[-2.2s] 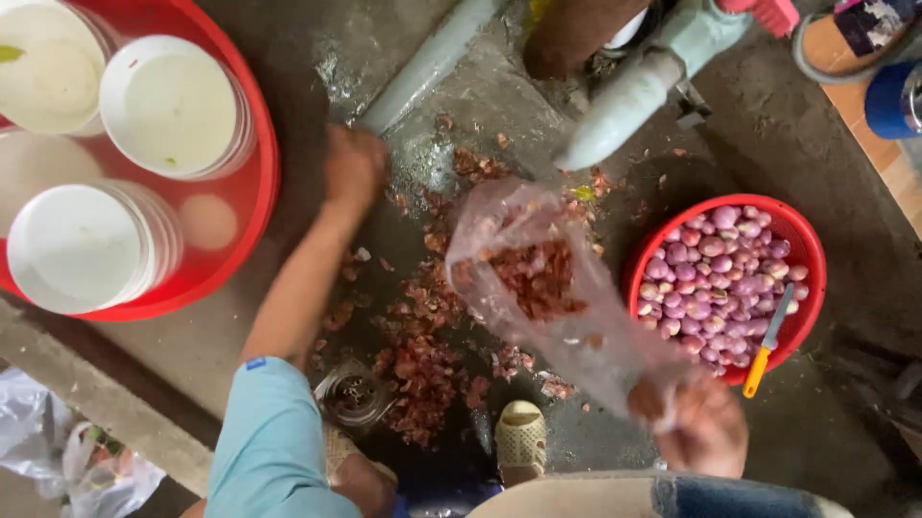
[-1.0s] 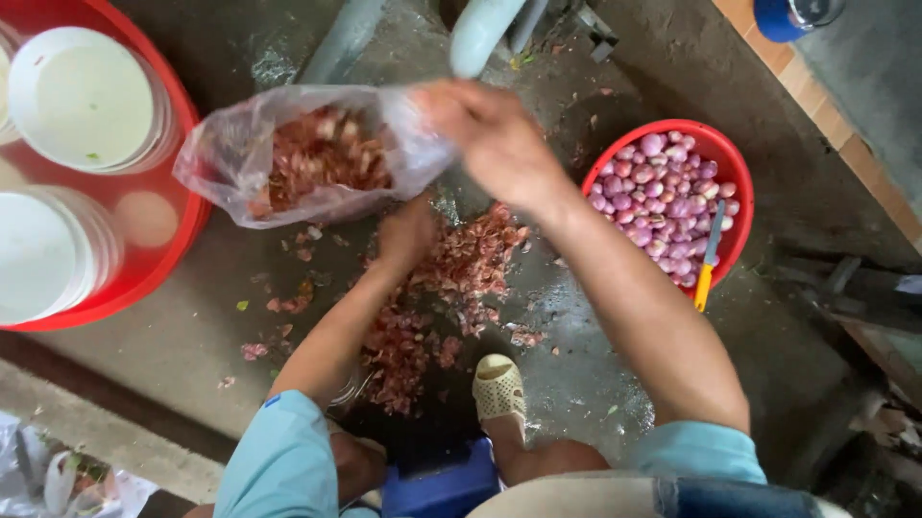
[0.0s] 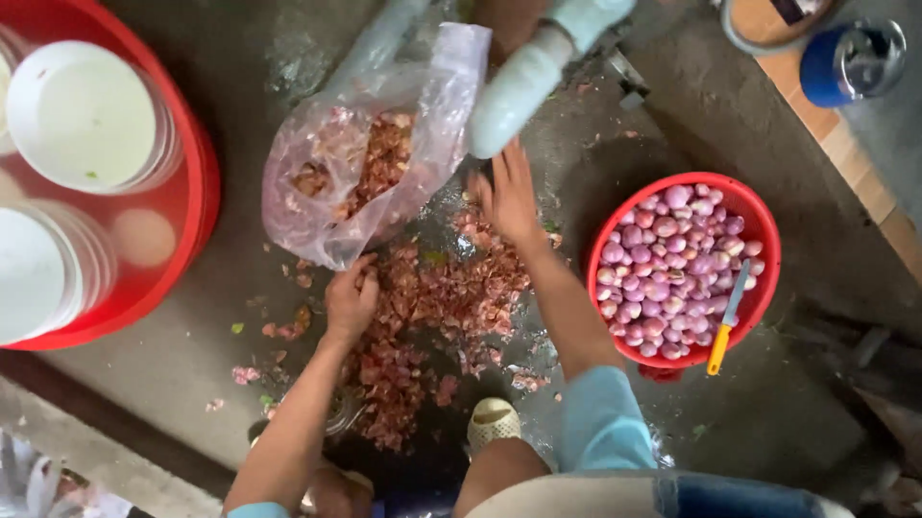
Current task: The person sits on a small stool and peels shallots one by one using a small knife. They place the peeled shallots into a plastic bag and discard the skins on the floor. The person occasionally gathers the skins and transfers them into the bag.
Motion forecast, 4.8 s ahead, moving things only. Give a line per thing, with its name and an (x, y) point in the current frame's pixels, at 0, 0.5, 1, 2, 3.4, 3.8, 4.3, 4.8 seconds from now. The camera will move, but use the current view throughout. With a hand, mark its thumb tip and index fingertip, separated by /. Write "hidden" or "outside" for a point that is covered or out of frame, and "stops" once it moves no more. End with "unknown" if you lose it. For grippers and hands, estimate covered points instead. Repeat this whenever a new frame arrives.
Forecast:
small knife with yellow handle: (728, 321) (728, 321) (728, 321) (728, 321) (538, 330) (452, 317) (429, 314) (503, 368)
small purple shallot: hidden hidden hidden hidden hidden hidden (486, 308) (503, 317)
pile of shallot skins: (429, 309) (434, 320) (408, 343) (446, 346) (420, 364) (398, 354) stops
left hand: (376, 276)/(378, 259) (291, 281)/(285, 267) (358, 306)/(358, 279) (437, 349)/(438, 337) (469, 339)/(465, 319) (474, 326)/(470, 321) (435, 324)/(439, 312) (495, 375)/(489, 332)
right hand: (473, 180)/(485, 147) (491, 268)/(502, 238) (437, 296)/(444, 257) (444, 350)/(440, 340) (566, 379)/(562, 368) (493, 331)/(471, 344) (491, 317)/(483, 313) (515, 321)/(504, 303)

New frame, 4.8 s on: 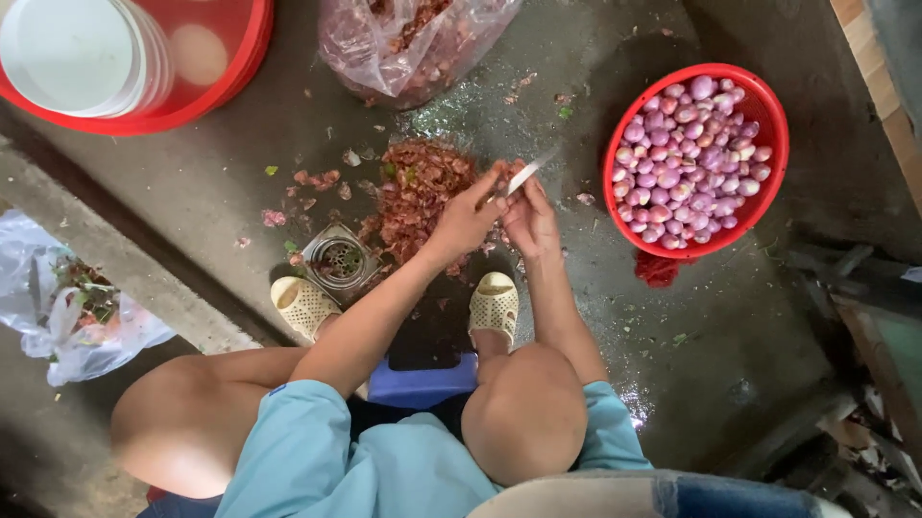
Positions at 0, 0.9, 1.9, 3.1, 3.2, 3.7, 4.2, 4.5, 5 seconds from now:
small knife with yellow handle: (516, 181) (499, 175) (475, 185) (488, 180) (476, 165) (498, 188) (471, 170) (490, 182) (497, 181)
small purple shallot: (516, 176) (495, 179) (496, 187) (493, 192) (498, 190) (504, 183) (496, 186) (499, 182) (505, 182)
left hand: (507, 199)/(505, 164) (493, 191)/(493, 180) (475, 192)/(478, 171) (475, 193)/(485, 177) (465, 187)/(469, 171) (488, 202)/(497, 178) (468, 189)/(473, 172) (487, 199)/(490, 170) (486, 198)/(494, 175)
right hand: (526, 179)/(518, 163) (502, 185)/(494, 182) (507, 189)/(505, 169) stops

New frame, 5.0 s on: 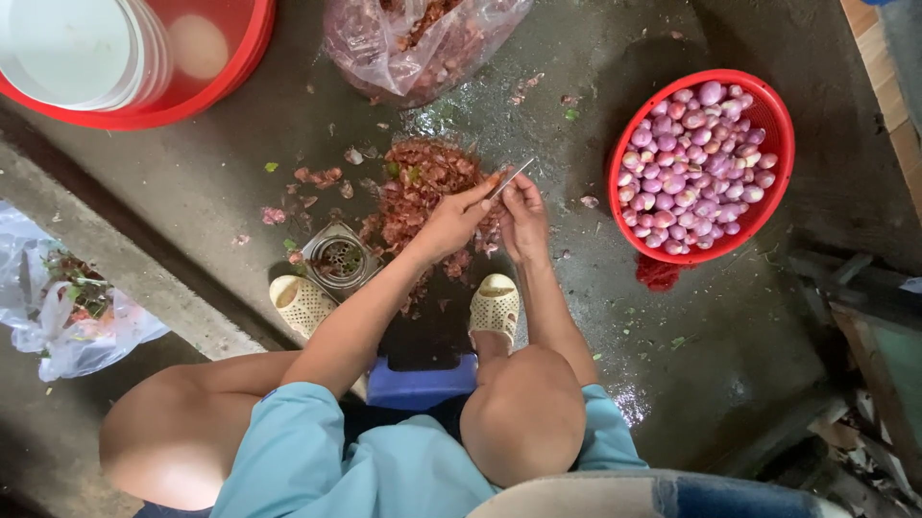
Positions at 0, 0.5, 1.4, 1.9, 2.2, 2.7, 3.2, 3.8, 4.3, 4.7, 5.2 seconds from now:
small knife with yellow handle: (504, 184) (504, 181) (504, 176) (463, 165) (493, 180) (503, 177) hidden hidden (504, 185) (492, 164) (499, 187)
small purple shallot: (510, 184) (502, 187) (506, 182) (506, 189) (504, 180) (506, 182) (483, 188) (501, 182) (507, 175) (498, 186) (504, 182)
left hand: (492, 201)/(501, 177) (488, 197)/(490, 163) (488, 199)/(497, 174) (457, 188)/(461, 163) (493, 200)/(495, 169) (491, 198)/(496, 175) (455, 181)/(454, 158) (486, 198)/(496, 174) (487, 204)/(497, 171) (474, 186)/(480, 170) (490, 202)/(493, 162)
right hand: (508, 188)/(513, 171) (508, 191)/(511, 169) (506, 184)/(508, 168) (516, 186)/(511, 169) (514, 182)/(508, 166) (508, 187)/(507, 175) (499, 191)/(492, 174) (509, 193)/(505, 171) stops

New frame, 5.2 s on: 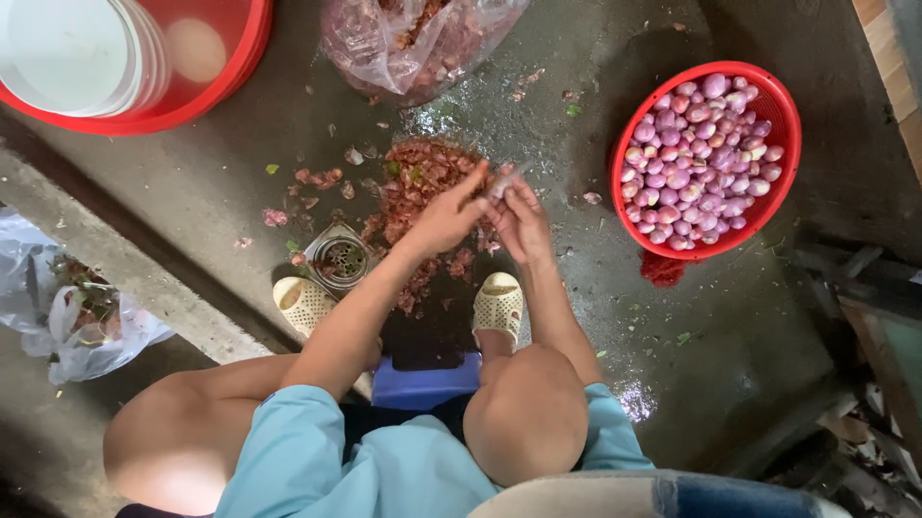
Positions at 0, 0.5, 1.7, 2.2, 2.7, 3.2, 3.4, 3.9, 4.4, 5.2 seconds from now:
small knife with yellow handle: (497, 187) (504, 184) (463, 166) (506, 183) (461, 165) (500, 182) (501, 186) (460, 162) (506, 185) (485, 163)
left hand: (488, 203)/(490, 162) (484, 201)/(492, 181) (462, 185)/(463, 168) (489, 207)/(497, 173) (458, 185)/(458, 169) (484, 205)/(494, 180) (485, 204)/(493, 176) (453, 186)/(455, 165) (491, 202)/(502, 173) (471, 187)/(478, 167)

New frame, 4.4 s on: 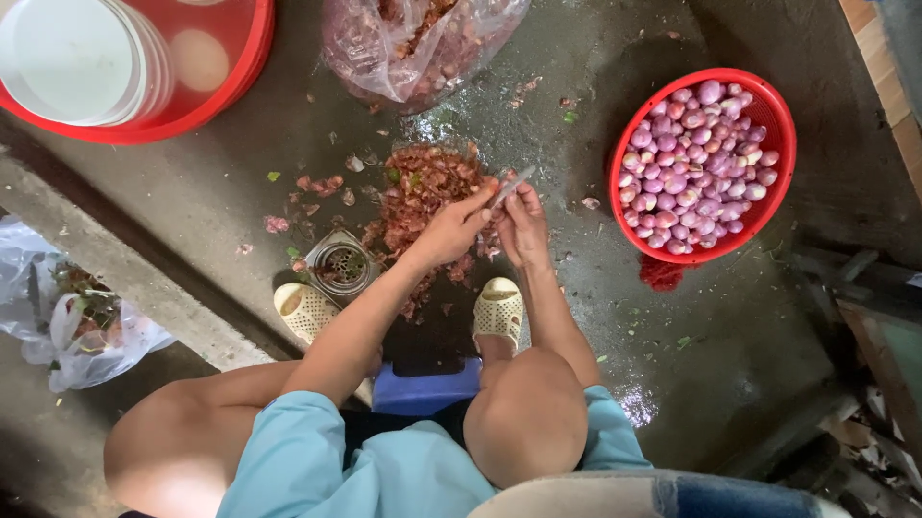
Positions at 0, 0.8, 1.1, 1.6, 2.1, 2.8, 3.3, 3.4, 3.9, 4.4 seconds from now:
small knife with yellow handle: (504, 191) (483, 170) (506, 190) (482, 172) (463, 177) (438, 184) (426, 179) (440, 187) (441, 200) (688, 212)
small purple shallot: (509, 184) (506, 188) (508, 185) (506, 190) (505, 190) (748, 186) hidden hidden hidden hidden
left hand: (490, 209)/(501, 180) (470, 193)/(477, 174) (500, 211)/(503, 176) (470, 193)/(476, 174) (486, 205)/(489, 172) (457, 206)/(445, 194) (423, 204)/(402, 165) (435, 219)/(409, 166) (445, 204)/(450, 195) (396, 190)/(377, 164)
right hand: (510, 193)/(510, 179) (515, 190)/(512, 172) (516, 190)/(513, 179) (516, 192)/(512, 178) (518, 195)/(511, 175) (755, 181)/(747, 178) (491, 224)/(494, 202) (462, 221)/(465, 204) (509, 211)/(496, 212) (669, 266)/(659, 260)

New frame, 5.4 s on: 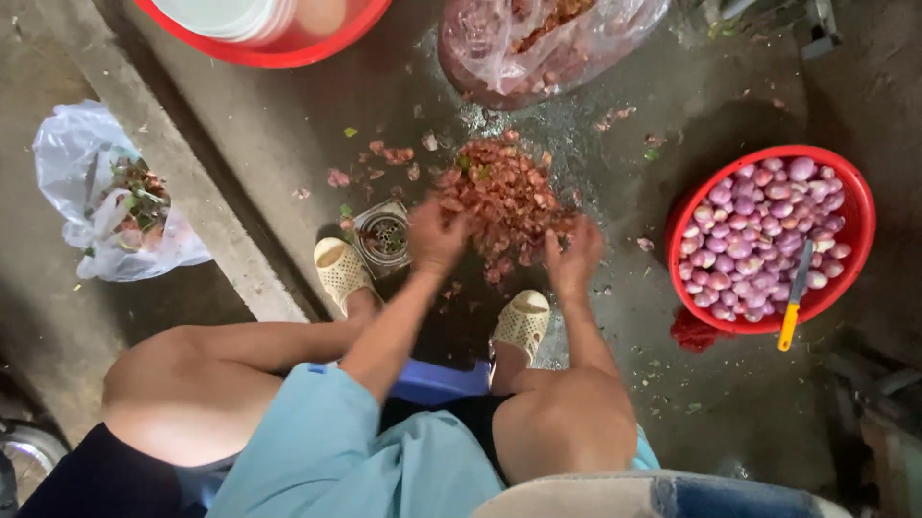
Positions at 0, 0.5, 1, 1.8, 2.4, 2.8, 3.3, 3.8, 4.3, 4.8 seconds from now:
clear plastic bag of shallot skins: (536, 43) (536, 43) (536, 43) (556, 18) (585, 35) (587, 38) (543, 16) (577, 35) (583, 54) (571, 50)
pile of shallot skins: (500, 199) (512, 193) (514, 197) (508, 225) stops
left hand: (471, 217)/(458, 209) (512, 195)/(505, 142) (541, 213)/(548, 173) (541, 139)/(560, 121) (571, 42)/(576, 45) (377, 129)/(335, 108) (559, 153)/(558, 131) (366, 175)/(332, 158) (400, 221)/(374, 211) (420, 251)/(416, 244)
right hand: (546, 234)/(580, 216) (520, 211)/(563, 188) (543, 172)/(561, 162) (624, 115)/(627, 103) (691, 65)/(687, 60) (737, 137)/(752, 129) outside (691, 34)/(689, 30) (681, 58)/(688, 57) (648, 52)/(657, 59)

